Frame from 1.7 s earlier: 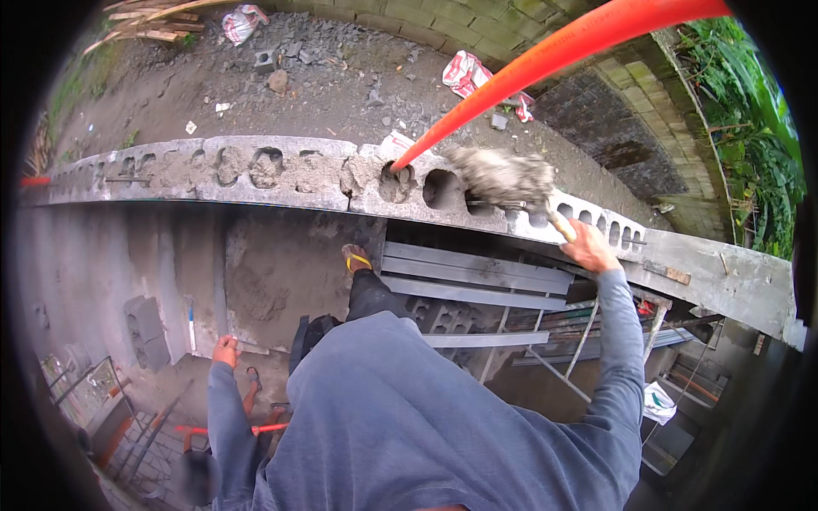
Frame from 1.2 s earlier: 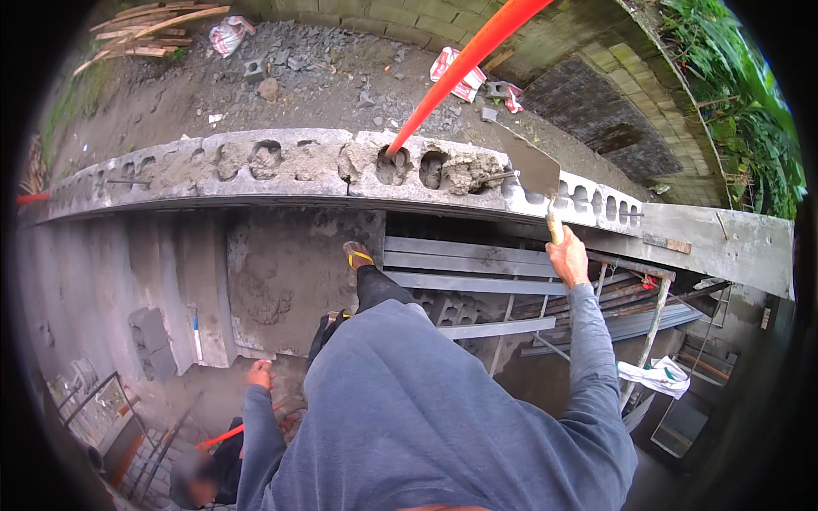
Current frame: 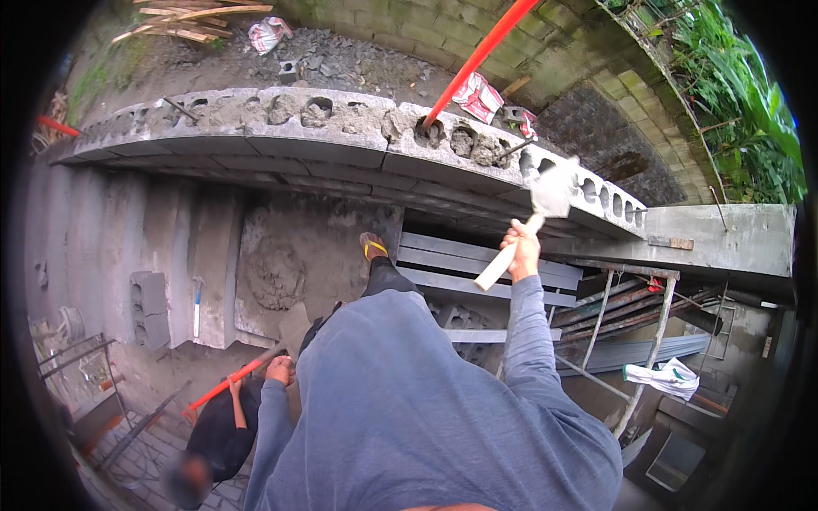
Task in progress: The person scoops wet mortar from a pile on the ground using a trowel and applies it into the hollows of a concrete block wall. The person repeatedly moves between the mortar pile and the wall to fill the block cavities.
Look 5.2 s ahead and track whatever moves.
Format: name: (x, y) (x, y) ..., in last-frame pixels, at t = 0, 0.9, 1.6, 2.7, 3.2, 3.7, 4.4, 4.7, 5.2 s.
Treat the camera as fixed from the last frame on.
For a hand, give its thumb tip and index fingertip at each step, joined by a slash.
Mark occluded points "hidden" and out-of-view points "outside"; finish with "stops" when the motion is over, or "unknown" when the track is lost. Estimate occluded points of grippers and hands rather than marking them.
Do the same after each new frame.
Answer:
pointed steel trowel with wooden handle: (539, 215) (460, 224) (445, 191) (306, 272) (299, 274) (328, 280) (569, 243) (582, 185) (588, 191)
left hand: (289, 356)/(288, 356) (279, 360)/(277, 358) (287, 372)/(285, 370) (352, 346)/(346, 343) (352, 342)/(345, 340) (326, 366)/(323, 366) (303, 351)/(300, 351) (314, 301)/(310, 300) (367, 311)/(360, 311)
right hand: (515, 220)/(518, 226) (452, 249)/(447, 254) (437, 217)/(436, 221) (309, 281)/(313, 278) (308, 283)/(307, 280) (340, 299)/(346, 295) (563, 279)/(569, 278) (593, 214)/(595, 198) (607, 214)/(607, 208)

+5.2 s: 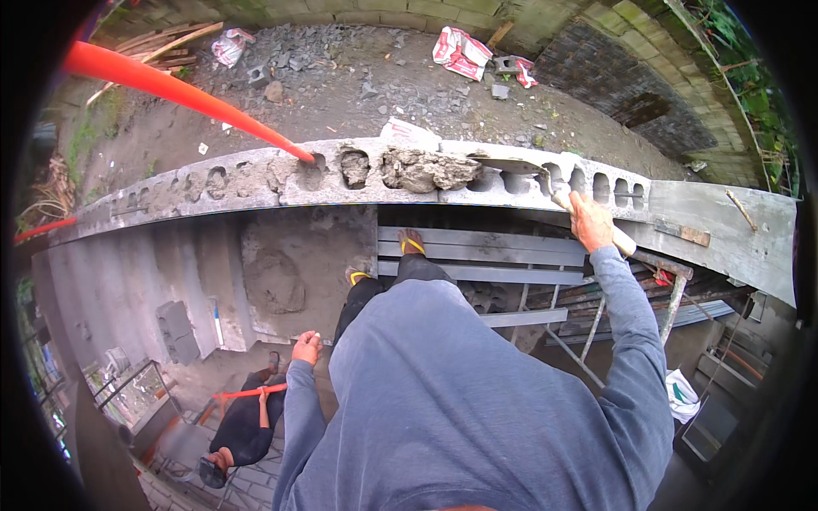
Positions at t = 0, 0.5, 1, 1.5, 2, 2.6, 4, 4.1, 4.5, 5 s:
pointed steel trowel with wooden handle: (547, 181) (540, 169) (528, 148) (538, 144) (559, 173) (493, 208) (458, 165) (475, 180) (450, 192) (406, 152)
left hand: (318, 334)/(317, 332) (324, 315)/(323, 314) (344, 335)/(343, 335) (337, 339)/(336, 339) (334, 336)/(334, 336) (315, 325)/(314, 324) (356, 340)/(355, 338) (350, 340)/(350, 338) (336, 333)/(335, 330) (350, 338)/(349, 336)
right hand: (576, 211)/(576, 203) (579, 193)/(574, 166) (579, 159)/(564, 140) (581, 142)/(573, 137) (597, 198)/(596, 178) (503, 231)/(507, 248) (474, 206)/(488, 197) (486, 220)/(494, 223) (460, 217)/(467, 228) (429, 181)/(445, 169)

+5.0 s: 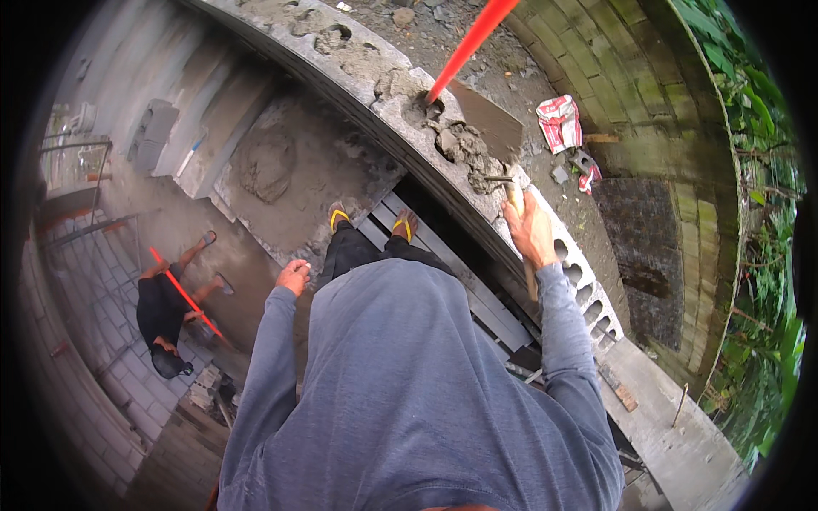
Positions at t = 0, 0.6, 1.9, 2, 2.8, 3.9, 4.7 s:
pointed steel trowel with wooden handle: (507, 169) (516, 172) (468, 293) (458, 297) (483, 212) (456, 216) (428, 193)
left hand: (308, 265)/(306, 262) (300, 259)/(298, 256) (254, 221)/(254, 220) (256, 222)/(256, 221) (267, 223)/(268, 221) (266, 214)/(267, 212) (257, 195)/(259, 192)
right hand: (505, 205)/(521, 207) (509, 214)/(522, 212) (436, 306)/(433, 316) (429, 314)/(425, 324) (451, 245)/(467, 260) (435, 229)/(434, 248) (427, 199)/(403, 195)

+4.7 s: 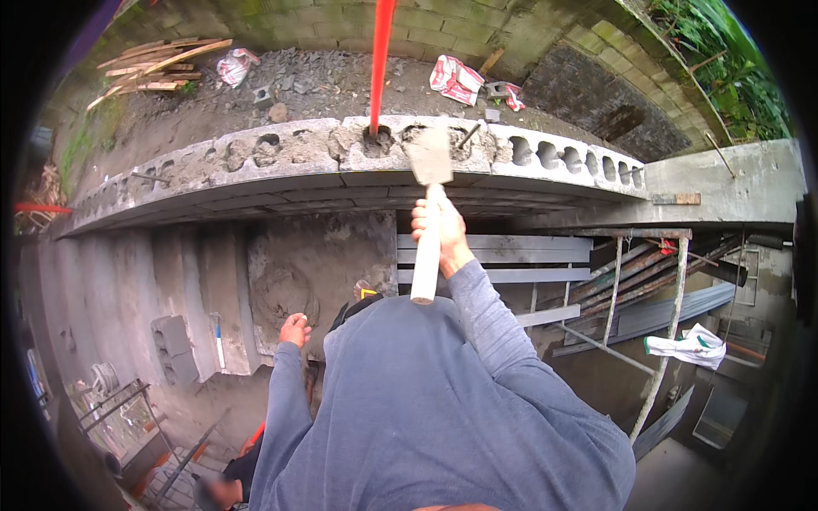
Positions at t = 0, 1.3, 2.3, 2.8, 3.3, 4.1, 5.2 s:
pointed steel trowel with wooden handle: (433, 188) (400, 252) (314, 288) (316, 280) (357, 273) (309, 288) (579, 192)
left hand: (307, 318)/(305, 316) (379, 343)/(374, 344) (359, 351)/(350, 346) (354, 350)/(346, 347) (350, 347)/(342, 344) (357, 346)/(350, 345) (331, 348)/(325, 353)
right hand: (437, 192)/(419, 205) (430, 268)/(434, 263) (322, 295)/(328, 292) (326, 288)/(325, 281) (363, 285)/(370, 282) (320, 299)/(323, 295) (601, 222)/(606, 214)

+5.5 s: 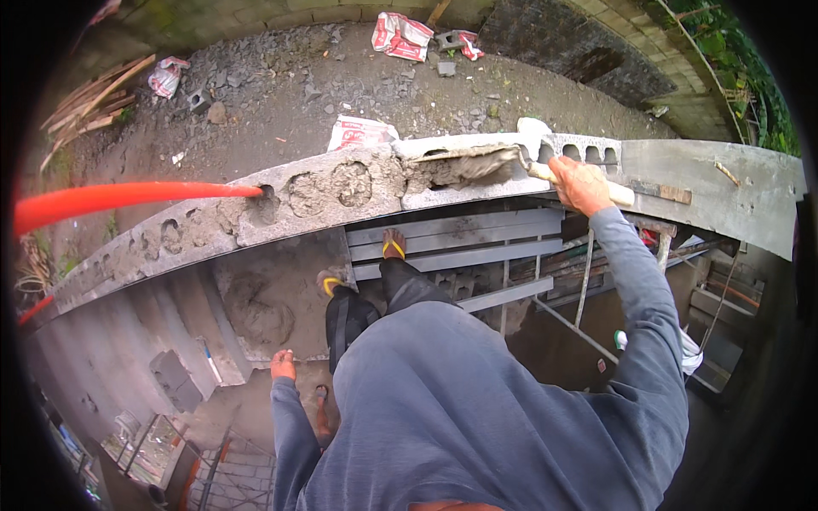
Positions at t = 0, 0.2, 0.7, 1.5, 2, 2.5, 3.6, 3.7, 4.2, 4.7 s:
pointed steel trowel with wooden handle: (524, 165) (545, 168) (512, 206) (508, 230) (486, 224) (459, 230) (418, 223) (372, 259) (315, 294) (319, 292)
left hand: (290, 349)/(287, 350) (288, 350)/(287, 353) (298, 336)/(296, 336) (312, 347)/(310, 346) (305, 340)/(302, 337) (293, 341)/(289, 337) (354, 368)/(349, 367) (355, 368)/(351, 367) (351, 362)/(344, 361) (328, 376)/(323, 371)
right hand: (561, 184)/(563, 175) (575, 199)/(578, 192) (508, 253)/(515, 251) (502, 267)/(510, 268) (488, 258)/(490, 258) (472, 247)/(464, 260) (445, 293)/(449, 271) (422, 307)/(421, 290) (335, 301)/(336, 294) (324, 300)/(325, 295)

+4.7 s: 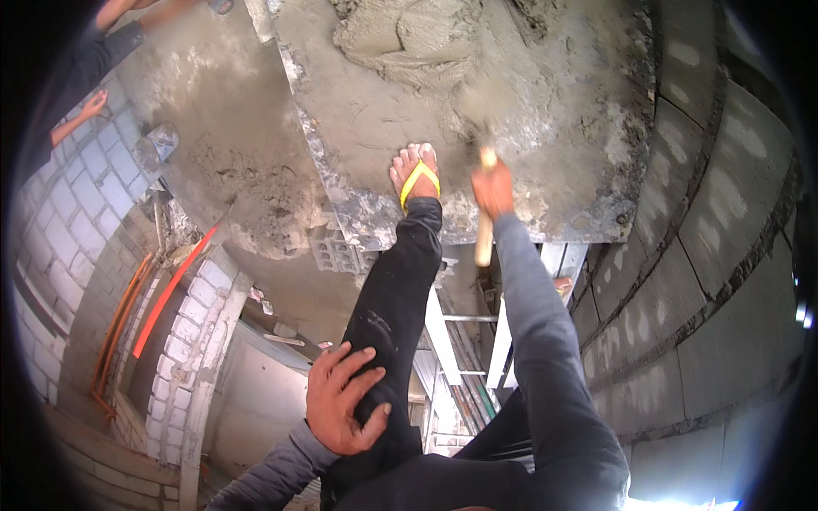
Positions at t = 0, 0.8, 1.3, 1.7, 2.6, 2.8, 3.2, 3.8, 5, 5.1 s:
pointed steel trowel with wooden handle: (487, 156) (507, 77) (489, 96) (486, 78) outside outside (589, 489) (569, 493) (588, 488) (589, 490)
left hand: (381, 405)/(379, 372) (372, 391)/(367, 360) (372, 392)/(369, 360) (378, 390)/(372, 361) (320, 364)/(290, 338) (385, 402)/(363, 392) (558, 488)/(554, 475) (577, 477)/(576, 467) (599, 468)/(603, 455) (597, 470)/(603, 456)
right hand: (472, 169)/(477, 164) (475, 122)/(499, 118) (470, 115)/(480, 120) (466, 109)/(473, 107) outside outside (572, 498)/(576, 499) (552, 496)/(550, 497) (566, 491)/(568, 493) (568, 494)/(570, 495)

